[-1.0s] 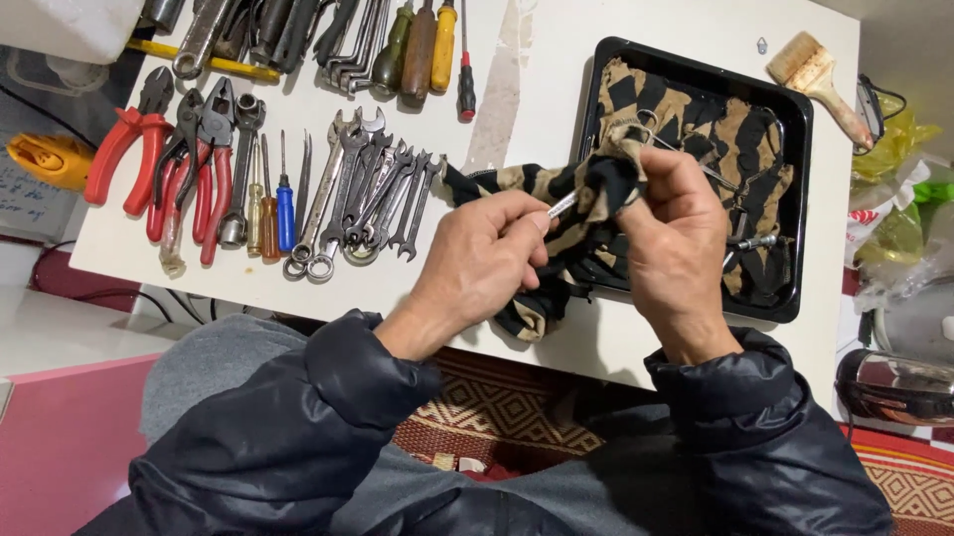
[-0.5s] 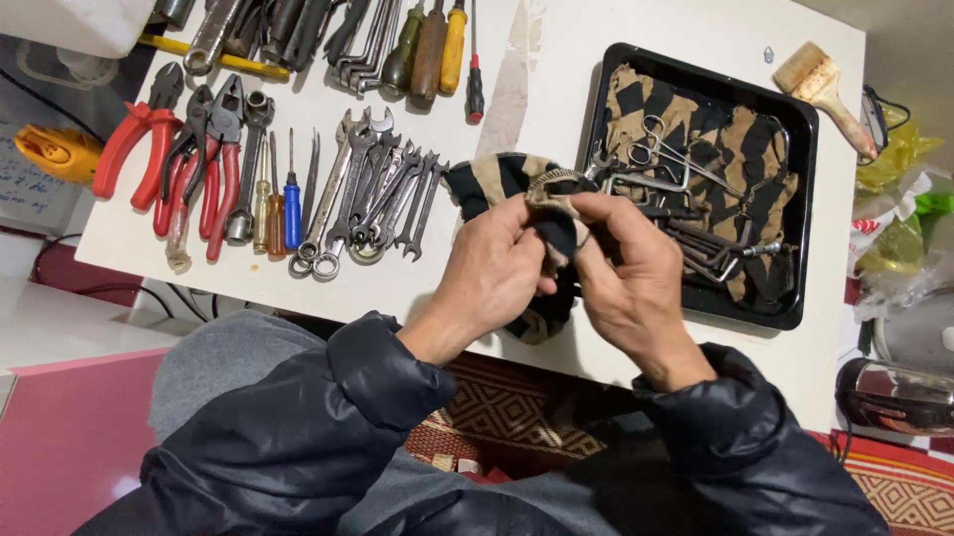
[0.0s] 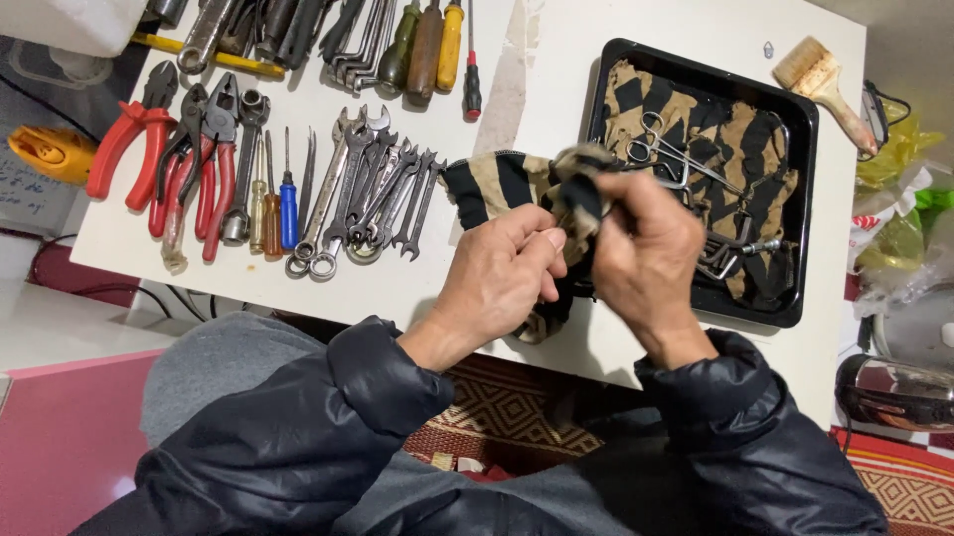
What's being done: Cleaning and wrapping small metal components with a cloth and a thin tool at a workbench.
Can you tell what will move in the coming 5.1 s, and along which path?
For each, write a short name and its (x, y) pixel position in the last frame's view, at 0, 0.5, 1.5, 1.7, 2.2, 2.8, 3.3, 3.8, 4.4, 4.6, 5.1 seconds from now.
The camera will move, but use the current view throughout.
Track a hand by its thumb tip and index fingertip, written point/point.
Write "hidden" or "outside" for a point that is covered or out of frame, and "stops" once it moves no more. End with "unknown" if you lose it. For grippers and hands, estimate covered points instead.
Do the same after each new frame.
black and tan striped cloth: (563, 201) (575, 190) (570, 247) (575, 248) (595, 218) (587, 231) (605, 220) (597, 209) (594, 201) (602, 199) (583, 197)
small silver wrench: (577, 210) (580, 213) (551, 226) (565, 225) (578, 189) (586, 184) (593, 180) hidden hidden hidden hidden
left hand: (554, 235)/(567, 241) (552, 240)/(563, 237) (531, 215)/(532, 248) (545, 226)/(554, 245) (561, 211)/(574, 222) (572, 216)/(589, 236) (586, 204)/(592, 164) (587, 204)/(606, 211) (579, 206)/(593, 204) (585, 201)/(602, 199) (567, 191)/(583, 165)
right hand: (597, 192)/(584, 186) (667, 144)/(655, 145) (632, 229)/(632, 219) (602, 197)/(629, 197) (644, 182)/(671, 180) (592, 193)/(619, 170) (632, 174)/(652, 186) (623, 179)/(617, 173) (614, 195)/(607, 179) (631, 175)/(622, 171) (612, 197)/(602, 182)

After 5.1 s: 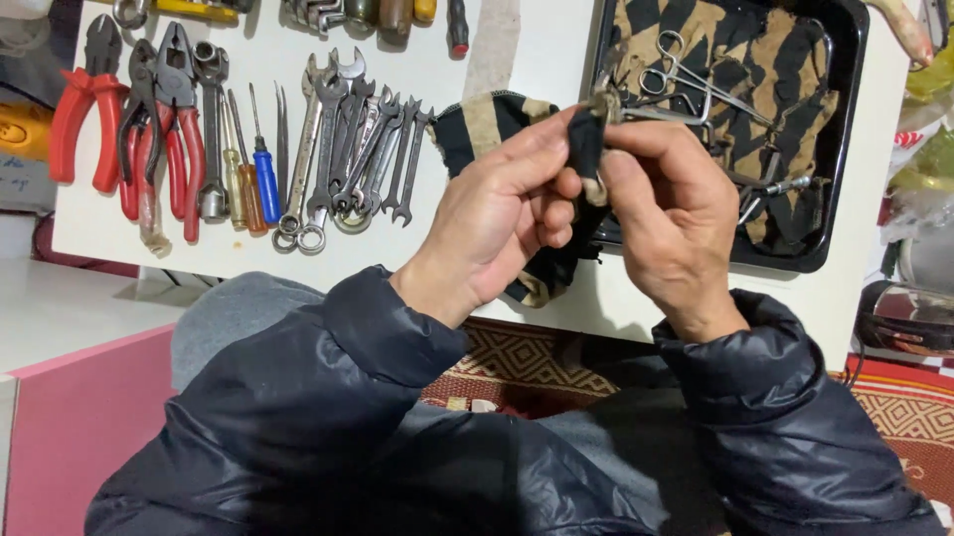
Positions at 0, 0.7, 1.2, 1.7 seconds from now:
black and tan striped cloth: (581, 156) (562, 140) (556, 145) (582, 151)
left hand: (563, 149)/(583, 112) (570, 160)/(594, 139) (562, 161)/(582, 143) (575, 155)/(594, 137)
right hand: (614, 156)/(604, 137) (599, 143)/(598, 123) (587, 150)/(589, 141) (602, 124)/(599, 113)

